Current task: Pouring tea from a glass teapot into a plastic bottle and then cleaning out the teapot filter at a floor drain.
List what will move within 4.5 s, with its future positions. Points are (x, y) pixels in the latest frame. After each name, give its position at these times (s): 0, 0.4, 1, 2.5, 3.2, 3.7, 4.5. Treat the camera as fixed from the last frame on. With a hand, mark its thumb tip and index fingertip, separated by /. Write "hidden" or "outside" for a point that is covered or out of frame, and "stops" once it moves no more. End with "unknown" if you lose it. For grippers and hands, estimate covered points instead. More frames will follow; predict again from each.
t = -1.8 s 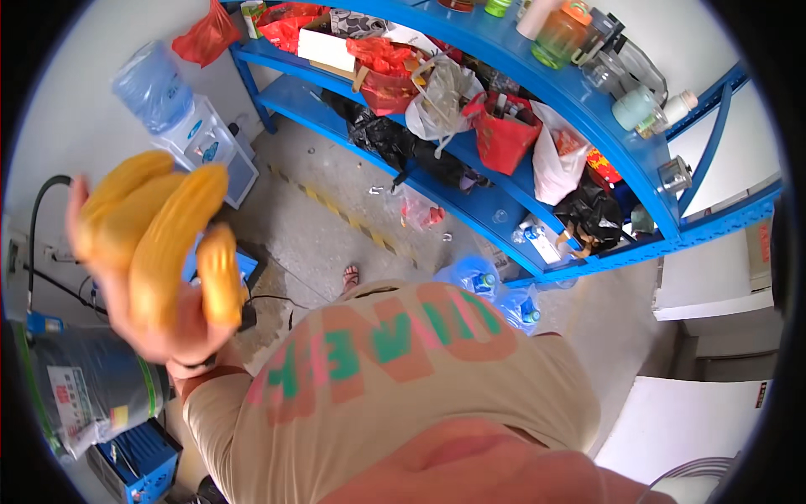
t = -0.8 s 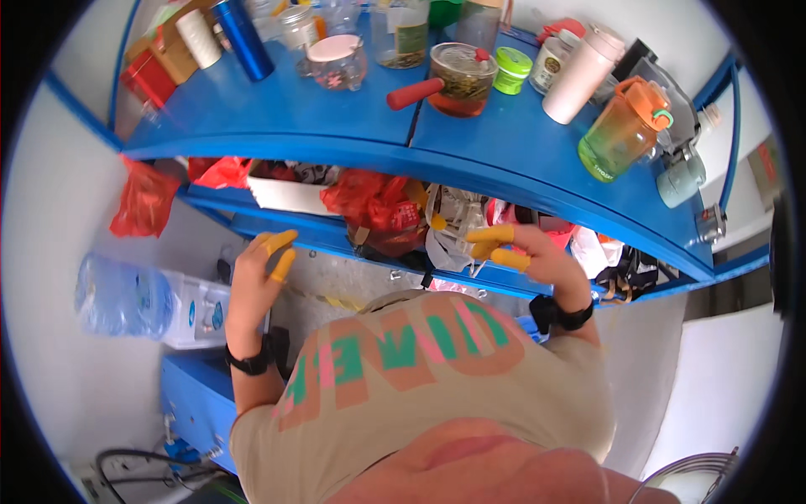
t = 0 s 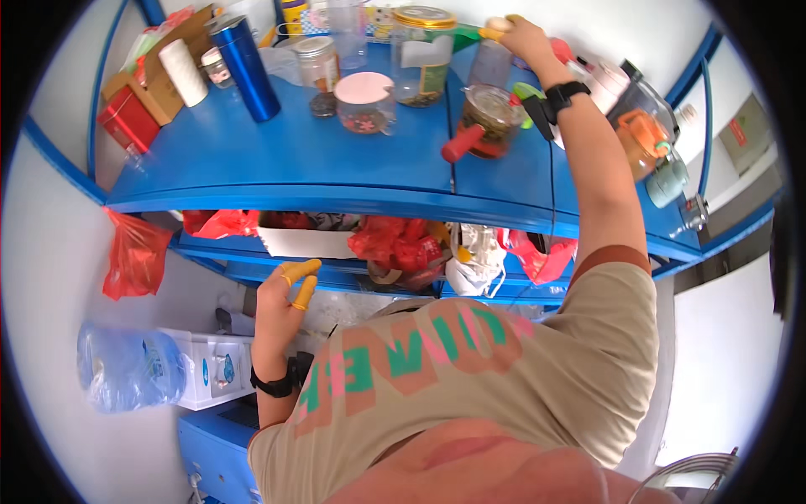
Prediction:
translucent pink plastic bottle: (490, 62) (504, 26) (353, 275) (311, 231) (324, 226) (266, 242) (282, 225)
peach bottle lid with strap: (499, 25) outside (328, 261) (291, 201) (340, 190) (332, 154) (332, 149)
left hand: (313, 281)/(313, 264) (294, 265)/(287, 243) (348, 309)/(335, 231) (313, 271)/(268, 224) (310, 265)/(274, 218) (278, 285)/(239, 244) (304, 268)/(268, 219)
right hand: (496, 31)/(509, 16) (561, 3)/outside (388, 298)/(350, 201) (317, 191)/(310, 164) (351, 184)/(347, 169) (338, 178)/(348, 136) (484, 144)/(477, 132)

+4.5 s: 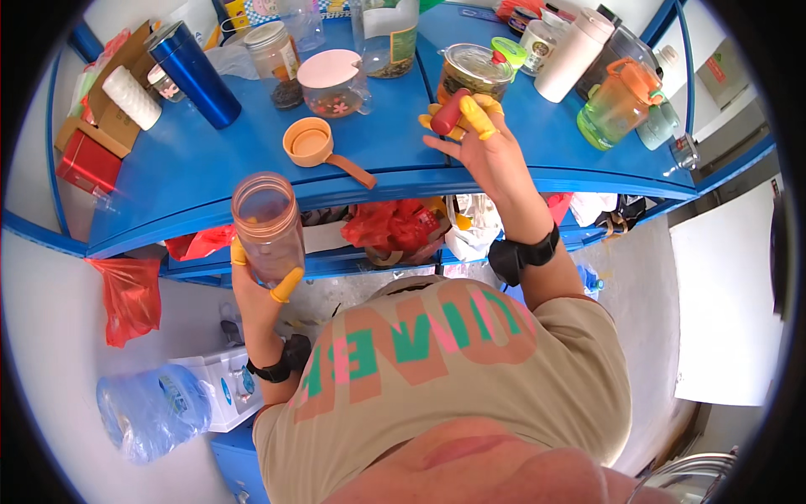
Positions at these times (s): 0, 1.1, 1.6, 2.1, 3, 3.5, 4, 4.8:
translucent pink plastic bottle: (270, 231) (311, 232) (407, 195) (446, 176) stops
glass teapot with red handle: (474, 79) (496, 91) (509, 87) (515, 72) (510, 57) (513, 54) stops
left hand: (304, 274)/(254, 230) (336, 279)/(294, 221) (405, 265)/(395, 179) (436, 243)/(432, 165) (428, 248)/(427, 168) stops
right hand: (475, 109)/(464, 96) (519, 112)/(518, 66) (549, 125)/(540, 61) (570, 122)/(551, 63) (567, 110)/(548, 54) (570, 106)/(552, 52) (576, 106)/(555, 54) (568, 103)/(542, 29)

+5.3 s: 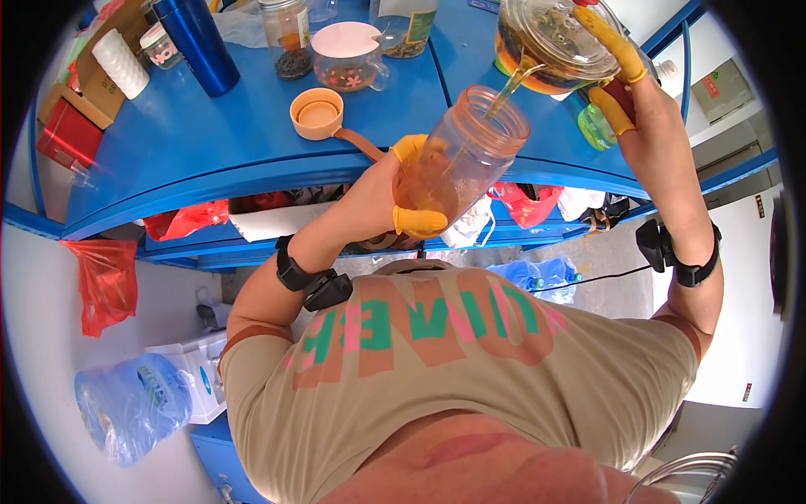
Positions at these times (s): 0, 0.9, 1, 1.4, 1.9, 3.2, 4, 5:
glass teapot with red handle: (554, 39) (559, 31) (562, 30) (566, 28) (568, 28) (575, 36) (585, 31) (567, 31)
right hand: (600, 92)/(583, 12) (600, 85)/(589, 7) (602, 85)/(594, 10) (606, 86)/(596, 17) (610, 86)/(600, 18) (618, 106)/(618, 69) (619, 82)/(623, 28) (616, 91)/(617, 56)

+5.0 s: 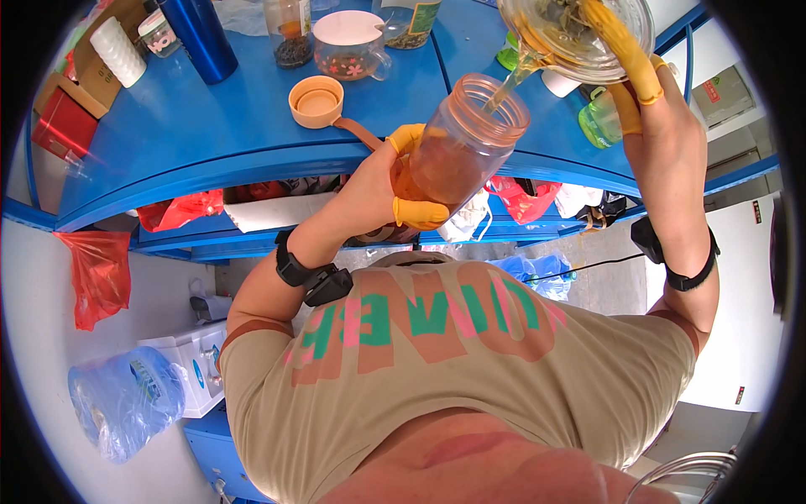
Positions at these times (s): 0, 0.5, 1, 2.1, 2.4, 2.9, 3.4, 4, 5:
translucent pink plastic bottle: (461, 150) (465, 152) (468, 153) (471, 155) (475, 155) (473, 150) (460, 143) (515, 236) (587, 204)
glass teapot with red handle: (576, 28) (564, 36) (560, 51) (604, 41) (602, 44) (575, 51) (566, 64) (575, 129) (582, 111)
right hand: (621, 89)/(624, 55) (618, 100)/(616, 63) (621, 119)/(580, 54) (653, 108)/(654, 70) (653, 113)/(652, 73) (634, 115)/(624, 80) (603, 119)/(616, 69) (605, 159)/(608, 113) (597, 146)/(599, 102)

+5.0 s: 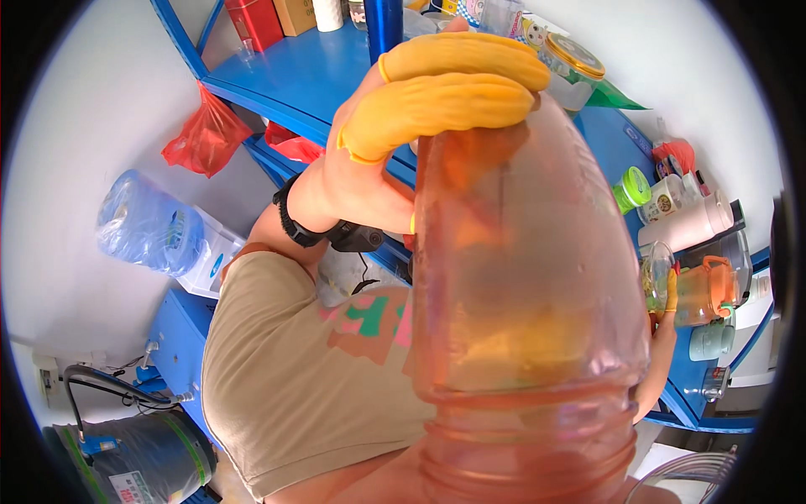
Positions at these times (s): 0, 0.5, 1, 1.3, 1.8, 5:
translucent pink plastic bottle: (526, 296) (525, 298) (516, 309) (514, 312) (521, 305) hidden
left hand: (470, 178)/(494, 53) (481, 214)/(519, 101) (473, 222)/(508, 100) stops

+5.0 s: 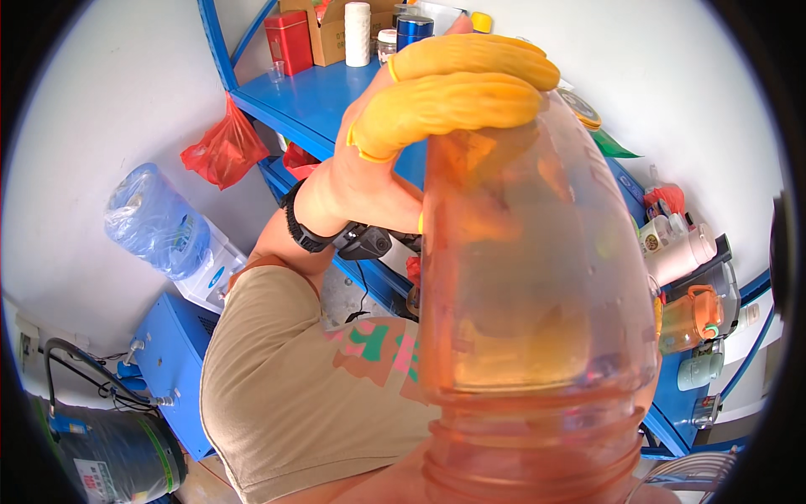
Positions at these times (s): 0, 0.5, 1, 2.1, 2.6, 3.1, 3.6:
translucent pink plastic bottle: hidden (539, 287) (539, 297) (359, 232) (350, 191) (403, 217) (409, 241)
peach bottle lid with strap: hidden hidden hidden hidden (455, 182) (451, 173) (439, 193)
right hand: (636, 348)/(660, 303) (636, 347)/(660, 301) (635, 347)/(659, 304) (469, 227)/(490, 213) (464, 207)/(479, 203) (472, 186)/(487, 179) (455, 231)/(469, 203)

